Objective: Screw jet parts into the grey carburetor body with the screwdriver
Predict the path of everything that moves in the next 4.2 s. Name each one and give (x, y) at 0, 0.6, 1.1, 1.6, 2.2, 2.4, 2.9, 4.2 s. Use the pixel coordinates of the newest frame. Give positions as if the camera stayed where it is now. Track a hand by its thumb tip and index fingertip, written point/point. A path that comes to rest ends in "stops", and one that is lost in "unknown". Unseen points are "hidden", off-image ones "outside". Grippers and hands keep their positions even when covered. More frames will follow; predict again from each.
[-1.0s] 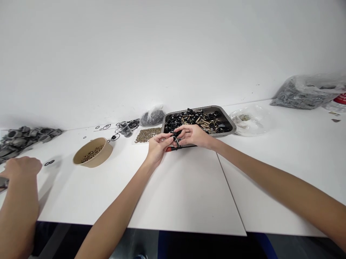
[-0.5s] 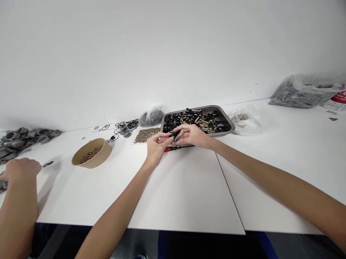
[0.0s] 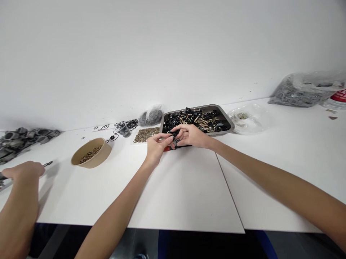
right hand: (177, 147)/(172, 132) (176, 143)/(174, 131) (177, 142)/(174, 131) (177, 140)/(175, 136) (175, 142)/(175, 137) (175, 143)/(176, 138) (177, 142)/(176, 137) (179, 146)/(177, 141)

